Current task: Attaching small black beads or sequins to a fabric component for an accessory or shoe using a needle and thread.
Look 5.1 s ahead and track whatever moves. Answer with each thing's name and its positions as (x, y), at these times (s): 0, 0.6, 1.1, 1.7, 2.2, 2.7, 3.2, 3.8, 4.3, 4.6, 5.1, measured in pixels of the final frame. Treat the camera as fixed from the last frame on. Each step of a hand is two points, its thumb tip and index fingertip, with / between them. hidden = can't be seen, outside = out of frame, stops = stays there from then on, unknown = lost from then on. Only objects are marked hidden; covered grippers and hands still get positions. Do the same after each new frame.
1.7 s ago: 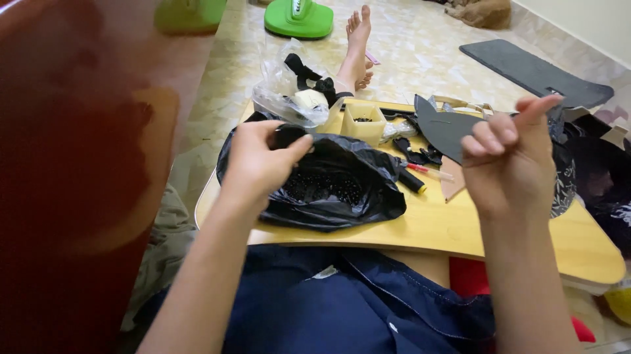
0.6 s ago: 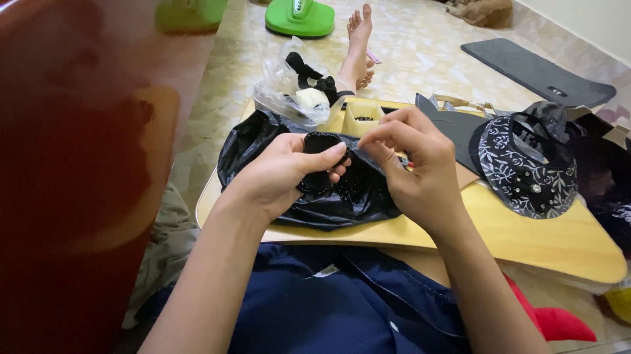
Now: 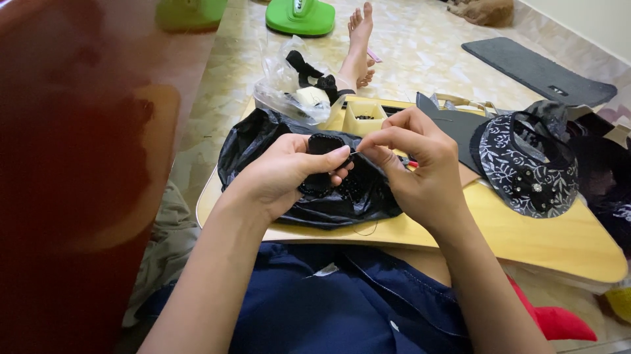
black beaded fabric bow piece: (321, 163) (325, 166) (328, 166) (333, 169) (331, 172) (337, 172) (337, 174) (330, 148) (337, 149) (303, 123) (226, 116)
sewing needle with thread: (354, 152) (356, 158) (358, 162) (357, 175) (357, 180) (354, 189) hidden hidden hidden (338, 179) (340, 166)
left hand: (348, 149)/(346, 156) (352, 157)/(349, 161) (350, 162)/(350, 170) (352, 175)/(347, 179) (350, 178)/(338, 187) (351, 185)/(339, 191) (349, 190)/(340, 193) (341, 154)/(339, 161) (352, 150)/(346, 157) (320, 115)/(314, 125) (231, 87)/(233, 109)
right hand: (364, 142)/(360, 146) (365, 147)/(362, 154) (372, 160)/(363, 155) (382, 168)/(363, 168) (377, 177)/(362, 175) (367, 185)/(365, 186) (356, 197)/(364, 178) (332, 223)/(323, 215) (353, 173)/(347, 171) (335, 203)/(334, 202) (408, 254)/(410, 258)

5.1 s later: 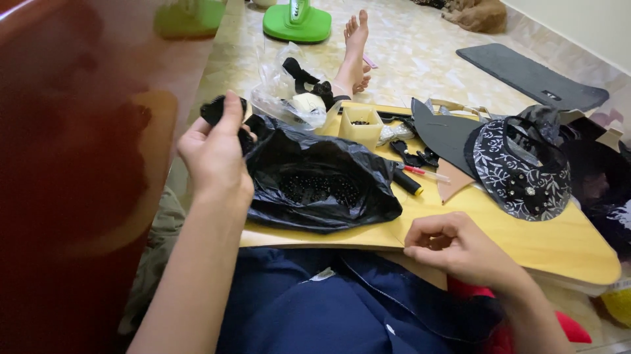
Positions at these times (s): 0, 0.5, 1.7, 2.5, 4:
black beaded fabric bow piece: (225, 118) (327, 149) (354, 173) (364, 162) (361, 183)
sewing needle with thread: (339, 166) (341, 153) hidden hidden hidden
left hand: (230, 88)/(232, 111) (307, 113)/(333, 134) (362, 140)/(353, 146) (359, 168)/(355, 140) (357, 176)/(356, 163)
right hand: (407, 253)/(409, 257) (359, 153)/(345, 154) (366, 158)/(364, 160) (394, 148)/(391, 150) (368, 165)/(371, 164)

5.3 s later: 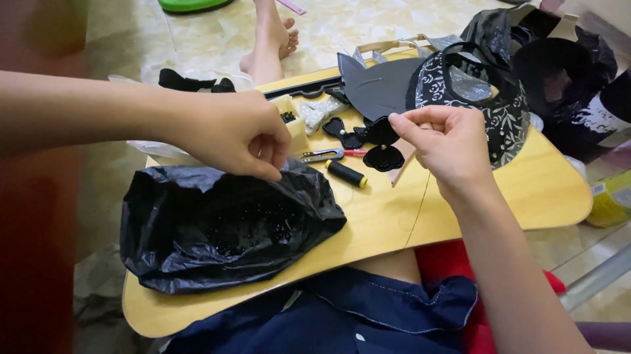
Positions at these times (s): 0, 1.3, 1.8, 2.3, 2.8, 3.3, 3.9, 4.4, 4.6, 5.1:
black beaded fabric bow piece: (383, 146) (387, 149) (401, 144) (368, 134) (207, 150) (170, 201) (214, 190) (236, 198) (235, 200) (233, 205)
sewing needle with thread: hidden hidden hidden (393, 122) (380, 134) (337, 139) (279, 146) (252, 172) (251, 174) (255, 180)
left hand: (271, 181)/(268, 174) (330, 142)/(321, 120) (401, 131)/(401, 120) (376, 120)/(372, 116) (204, 134)/(217, 132) (166, 182)/(169, 179) (212, 174)/(206, 168) (230, 178)/(236, 168) (230, 181)/(237, 170) (232, 187)/(239, 180)
right hand: (390, 116)/(396, 119) (394, 120)/(400, 122) (411, 113)/(416, 115) (395, 119)/(396, 125) (401, 134)/(400, 146) (390, 106)/(392, 110) (289, 144)/(285, 134) (253, 172)/(249, 170) (253, 174)/(251, 174) (254, 175)/(252, 176)

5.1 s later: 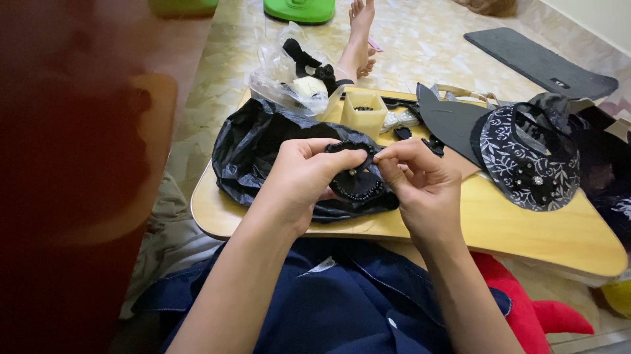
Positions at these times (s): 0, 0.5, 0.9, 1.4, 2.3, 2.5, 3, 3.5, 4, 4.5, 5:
black beaded fabric bow piece: (353, 172) (358, 172) (360, 174) (367, 175) (360, 176) (360, 179) (290, 150) (403, 162) (416, 182) stops
sewing needle with thread: (373, 159) (377, 161) hidden hidden hidden (371, 158) hidden hidden hidden (346, 146) (336, 170)
black plastic bag of beads: (301, 165) (301, 165) (301, 165) (301, 165) (301, 165) (301, 165) (301, 165) (301, 165) (301, 165) (304, 155) (318, 166)
left hand: (363, 156)/(361, 156) (363, 161)/(364, 162) (368, 163)/(368, 165) (368, 158)/(368, 156) (363, 159)/(364, 161) (364, 167)/(360, 170) (292, 154)/(285, 152) (394, 156)/(380, 149) (332, 111)/(340, 107) (311, 147)/(318, 131) (325, 212)/(303, 132)
right hand: (373, 156)/(373, 155) (375, 159)/(376, 157) (376, 158)/(377, 158) (371, 177)/(375, 160) (375, 157)/(378, 140) (370, 154)/(376, 151) (510, 139)/(496, 143) (530, 118)/(527, 126) (470, 123)/(462, 130) (352, 155)/(350, 154) (358, 156)/(358, 159)

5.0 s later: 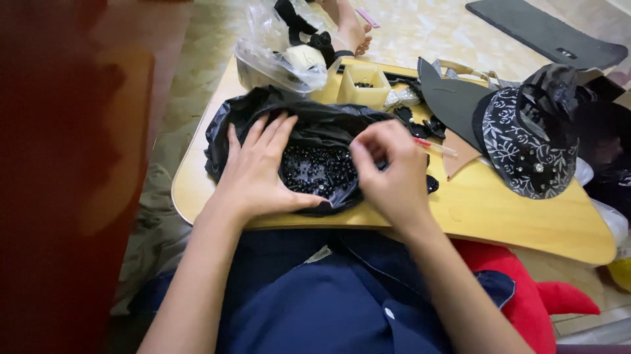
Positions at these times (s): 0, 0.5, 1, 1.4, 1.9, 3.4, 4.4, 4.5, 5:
sewing needle with thread: (330, 160) (320, 184) (320, 182) (325, 182) (322, 185) stops
right hand: (354, 146)/(353, 148) (331, 197)/(326, 187) (334, 193)/(328, 187) (336, 189)/(332, 182) (333, 193)/(327, 187) (332, 189)/(320, 185) (333, 197)/(326, 194) (333, 197)/(326, 195) (332, 196)/(317, 189)

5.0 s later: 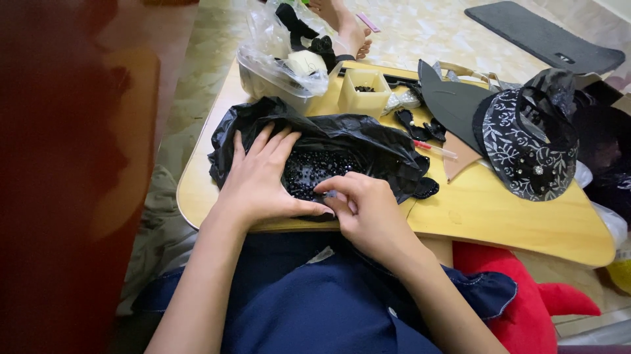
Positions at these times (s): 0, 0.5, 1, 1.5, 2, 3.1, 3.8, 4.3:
sewing needle with thread: (323, 195) (321, 184) (318, 184) (316, 185) (306, 180) (305, 178) (307, 179) (343, 137)
left hand: (325, 212)/(297, 137) (326, 214)/(299, 137) (325, 213)/(298, 136) (325, 213)/(298, 135) (323, 211)/(298, 135) (323, 210)/(299, 135) (325, 209)/(299, 134) (329, 160)/(303, 127)
right hand: (333, 202)/(318, 195) (331, 190)/(325, 188) (329, 190)/(322, 188) (326, 190)/(318, 188) (315, 185)/(310, 184) (313, 182)/(306, 178) (315, 184)/(301, 180) (355, 146)/(344, 141)

